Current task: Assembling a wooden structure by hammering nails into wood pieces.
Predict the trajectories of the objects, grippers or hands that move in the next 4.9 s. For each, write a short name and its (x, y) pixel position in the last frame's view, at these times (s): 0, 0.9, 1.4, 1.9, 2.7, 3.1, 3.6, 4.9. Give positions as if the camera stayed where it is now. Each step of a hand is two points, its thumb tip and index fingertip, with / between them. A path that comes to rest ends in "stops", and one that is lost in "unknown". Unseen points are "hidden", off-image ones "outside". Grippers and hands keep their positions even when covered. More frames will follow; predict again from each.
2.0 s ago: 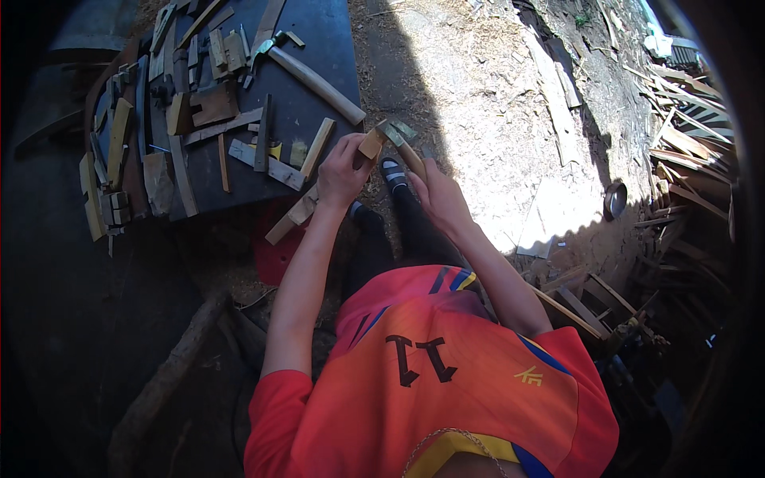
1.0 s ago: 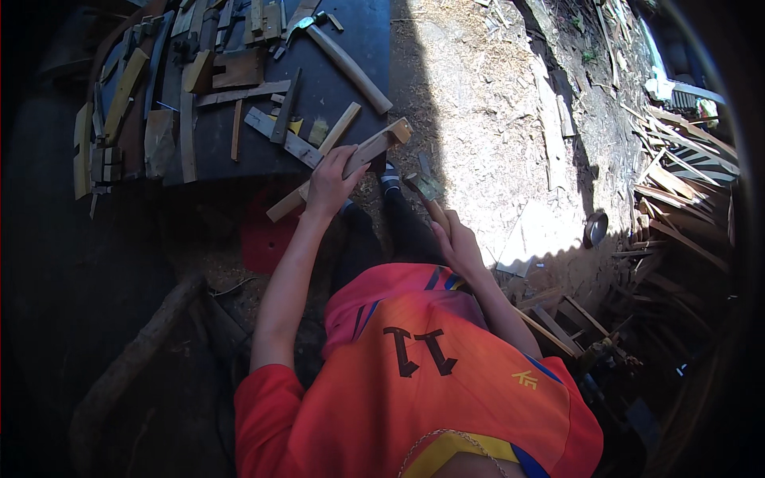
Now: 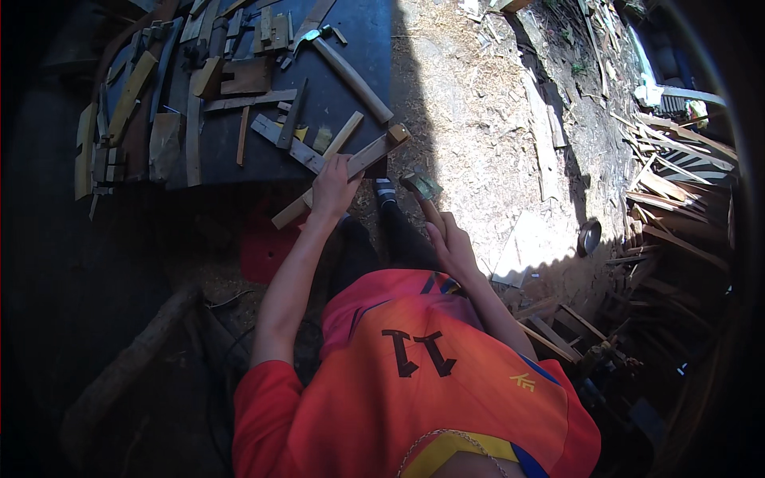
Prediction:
claw hammer with pale wooden handle: (432, 212) (319, 129) (330, 129) stops
wooden assembly with curved fins: (349, 170) (230, 198) (329, 142) (473, 176) (495, 285) (508, 251) (455, 121) (390, 105)
short flat wooden slat with nails: hidden (210, 209) (272, 169) (340, 134) (407, 297) (384, 249) (254, 186) (147, 139)
left hand: (366, 175)/(353, 156) (252, 208)/(247, 196) (309, 159)/(343, 140) (382, 150)/(406, 144) (417, 328)/(423, 312) (405, 285)/(407, 273) (291, 214)/(299, 210) (150, 182)/(171, 127)
right hand: (432, 226)/(439, 219) (327, 158)/(326, 123) (361, 256)/(368, 250) (434, 268)/(439, 275) (435, 355)/(436, 355) (430, 347)/(432, 341) (396, 263)/(400, 243) (389, 214)/(374, 196)

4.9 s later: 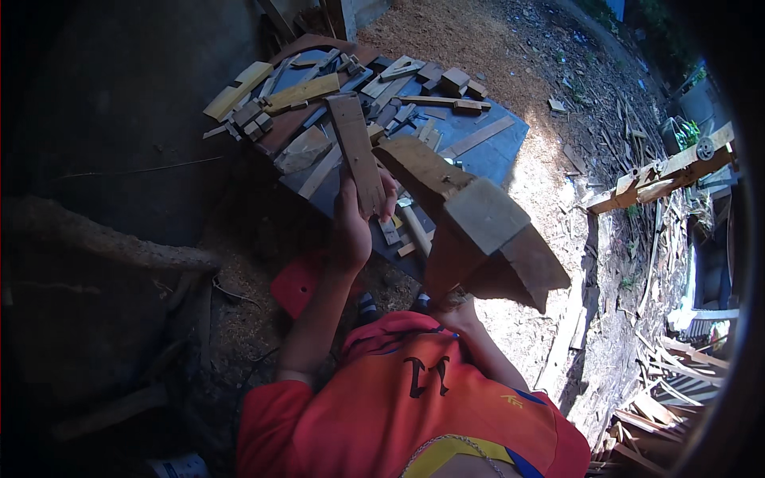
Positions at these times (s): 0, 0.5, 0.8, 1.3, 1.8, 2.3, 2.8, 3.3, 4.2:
wooden assembly with curved fins: (472, 239) (465, 190) (444, 177) (419, 179) (406, 177) (407, 186) (466, 233) (483, 199) (441, 204)
short flat wooden slat with nails: (357, 153) (352, 152) (369, 170) (338, 187) (330, 190) (333, 194) (415, 211) (400, 218) (382, 189)
left hand: (345, 174)/(369, 159) (378, 181)/(389, 196) (438, 219)/(425, 209) (411, 202)/(401, 227) (407, 206)/(391, 232) (405, 212)/(391, 237) (428, 238)/(433, 232) (413, 239)/(414, 235) (392, 207)/(379, 198)
right hand: (429, 305)/(428, 288) (435, 314)/(433, 282) (436, 300)/(420, 290) (437, 280)/(419, 273) (562, 200)/(556, 160) (429, 241)/(427, 215) (473, 244)/(454, 250) (464, 252)/(478, 232) (433, 273)/(436, 283)

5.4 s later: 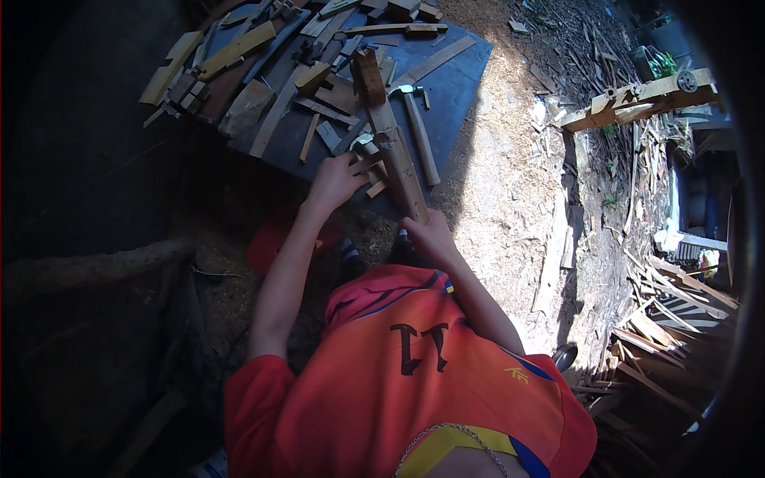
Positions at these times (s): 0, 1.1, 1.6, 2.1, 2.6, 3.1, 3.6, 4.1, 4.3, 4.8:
wooden assembly with curved fins: (388, 137) (388, 155) (476, 71) (407, 55) (365, 121) (413, 133) (438, 157) (457, 150) (462, 141) (450, 71)
short flat wooden slat with nails: (365, 164) (371, 178) (421, 65) (367, 64) (355, 161) (348, 182) (367, 166) (396, 119) (393, 112) (496, 199)
left hand: (370, 175)/(360, 163) (378, 187)/(365, 180) (428, 71)/(409, 60) (386, 67)/(364, 62) (371, 167)/(359, 157) (348, 185)/(353, 180) (372, 182)/(368, 172) (402, 140)/(388, 121) (401, 130)/(386, 115) (586, 204)/(608, 205)
right hand: (407, 221)/(410, 227) (410, 232)/(416, 236) (427, 152)/(434, 161) (404, 149)/(412, 156) (388, 213)/(393, 214) (415, 218)/(419, 226) (431, 235)/(437, 244) (448, 231)/(454, 240) (455, 218)/(460, 227) (443, 126)/(454, 126)

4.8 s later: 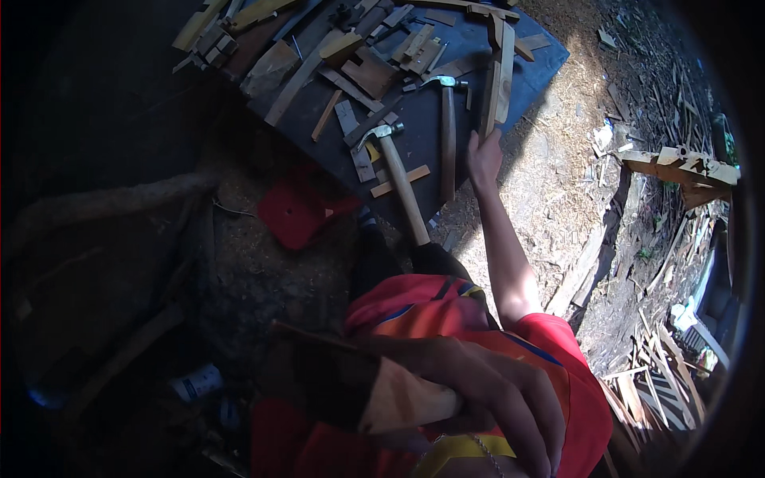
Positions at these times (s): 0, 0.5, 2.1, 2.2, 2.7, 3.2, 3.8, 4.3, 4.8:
claw hammer with pale wooden handle: (400, 182) (400, 182) (423, 235) (423, 230) (425, 230) (432, 232) (426, 224) stops
wooden assembly with curved fins: (498, 74) (480, 81) (471, 107) stops
short flat wooden slat with nails: (353, 385) (280, 359) (412, 193) (412, 192) (410, 196) (413, 194) (409, 194) stops
left hand: (437, 460)/(508, 444) (326, 441)/outside (403, 210)/(403, 192) stops
right hand: (477, 133)/(491, 135) (461, 148)/(484, 133) (420, 238)/(431, 236) (420, 235)/(431, 235) (422, 235)/(435, 227) (426, 235)/(441, 227) (426, 231)/(440, 227) (424, 233)/(437, 229) (425, 234)/(436, 233)

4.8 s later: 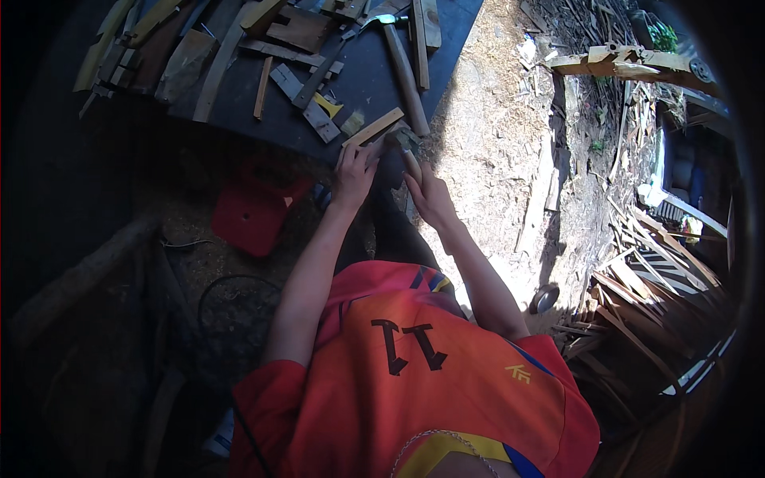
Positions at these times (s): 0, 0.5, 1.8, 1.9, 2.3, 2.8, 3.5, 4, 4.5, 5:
claw hammer with pale wooden handle: (415, 168) (438, 192) (434, 176) (437, 174) (441, 171) (419, 193) (421, 180) (414, 180) (416, 155) (429, 122)
short flat wooden slat with nails: (377, 146) (386, 141) (377, 167) (378, 171) (384, 174) (383, 159) (381, 162) (371, 162) (380, 161) (380, 161)
left hand: (380, 165)/(375, 148) (384, 157)/(375, 145) (384, 176)/(386, 177) (378, 183)/(373, 183) (370, 184)/(363, 157) (372, 171)/(372, 152) (373, 170)/(372, 153) (374, 171)/(372, 154) (283, 102)/(276, 92) (233, 424)/(225, 417)
right hand: (412, 181)/(421, 177) (433, 197)/(435, 204) (409, 188)/(422, 174) (414, 185)/(427, 174) (420, 171)/(430, 169) (415, 197)/(421, 191) (412, 187)/(423, 175) (409, 188)/(419, 183) (415, 168)/(424, 163) (424, 135)/(426, 124)

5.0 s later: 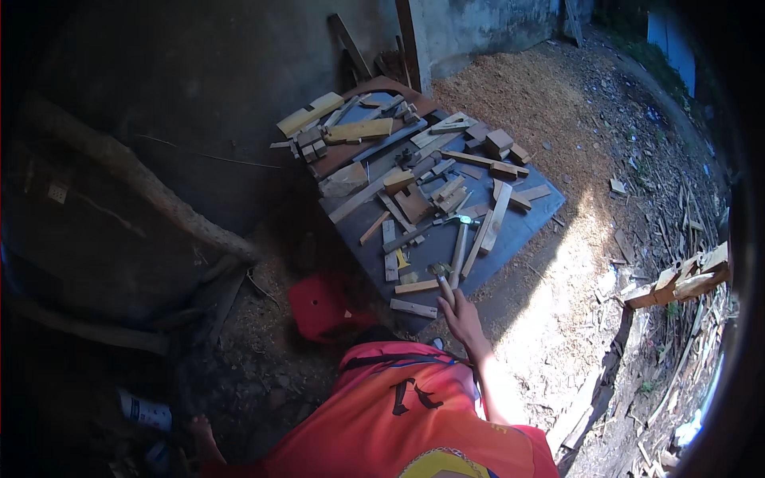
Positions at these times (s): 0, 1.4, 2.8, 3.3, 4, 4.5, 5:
claw hammer with pale wooden handle: (447, 293) (366, 331) (339, 316) (434, 262) (433, 260) (433, 260) hidden
wooden assembly with curved fins: (495, 219) (495, 219) (495, 219) (495, 219) (491, 214) (491, 210) (327, 198)
left hand: (175, 387)/(176, 380) (258, 419)/(263, 417) (140, 343)/(165, 413) (412, 271)/(445, 330) (344, 198)/(430, 195) (343, 196)/(370, 191) (331, 206)/(369, 198)
right hand: (438, 298)/(447, 295) (371, 332)/(382, 333) (356, 322)/(367, 326) (425, 291)/(444, 275) (469, 243)/(500, 240) (484, 249)/(506, 245) (376, 288)/(395, 252)

